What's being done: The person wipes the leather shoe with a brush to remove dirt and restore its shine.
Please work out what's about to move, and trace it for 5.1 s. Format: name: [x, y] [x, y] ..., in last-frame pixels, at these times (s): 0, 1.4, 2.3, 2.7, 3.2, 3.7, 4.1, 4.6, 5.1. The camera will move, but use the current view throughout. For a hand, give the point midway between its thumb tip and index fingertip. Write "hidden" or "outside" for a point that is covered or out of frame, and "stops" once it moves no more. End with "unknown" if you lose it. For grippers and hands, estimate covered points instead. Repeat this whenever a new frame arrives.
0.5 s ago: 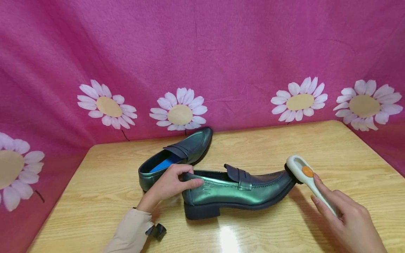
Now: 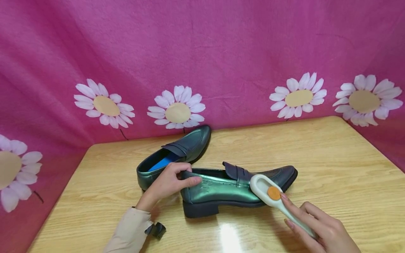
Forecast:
white shoe brush with black bristles: [280, 202] [311, 181] [298, 189] [288, 199] [302, 186] [286, 200] [303, 187] [288, 202] [299, 189]
left hand: [197, 179] [200, 187] [201, 197] stops
right hand: [284, 204] [310, 183] [299, 192] [290, 202] [301, 191] [287, 202] [302, 191] [290, 204] [298, 193]

